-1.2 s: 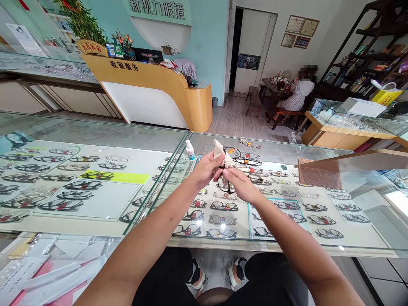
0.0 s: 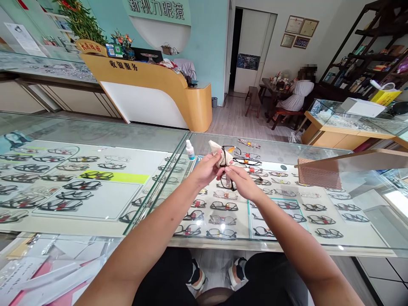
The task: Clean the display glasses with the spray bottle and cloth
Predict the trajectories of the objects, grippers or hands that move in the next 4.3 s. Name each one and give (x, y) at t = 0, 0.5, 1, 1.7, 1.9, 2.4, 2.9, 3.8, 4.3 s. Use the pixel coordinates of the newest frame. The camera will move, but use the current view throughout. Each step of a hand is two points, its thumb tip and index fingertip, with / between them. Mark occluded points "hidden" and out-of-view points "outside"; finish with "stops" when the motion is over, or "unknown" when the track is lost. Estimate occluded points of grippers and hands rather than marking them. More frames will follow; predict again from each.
black-framed eyeglasses: (226, 168) (242, 155) (239, 156) (240, 156) (236, 156) (239, 157) (239, 157) (236, 157) (241, 157)
beige cleaning cloth: (219, 153) (224, 157) (228, 160) (228, 159) (226, 158) (228, 159) (228, 160) (227, 161) (231, 164)
left hand: (224, 149)/(227, 161) (226, 152)/(229, 160) (234, 162)/(236, 167) (234, 160)/(237, 162) (235, 159)/(236, 160) (237, 162)/(238, 162) (235, 160)/(240, 161) (238, 165)/(239, 162) (238, 169)/(241, 162)
right hand: (223, 167)/(216, 180) (245, 155)/(232, 159) (240, 155)/(228, 159) (238, 156)/(231, 168) (235, 158)/(226, 168) (239, 155)/(228, 163) (240, 155)/(228, 157) (236, 156)/(225, 162) (241, 153)/(230, 158)

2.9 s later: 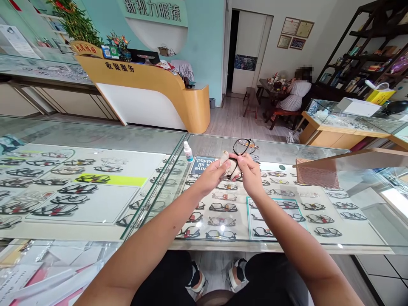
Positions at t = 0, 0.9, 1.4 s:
left hand: (233, 161)/(238, 162) (237, 166)/(238, 163) (236, 170)/(239, 163)

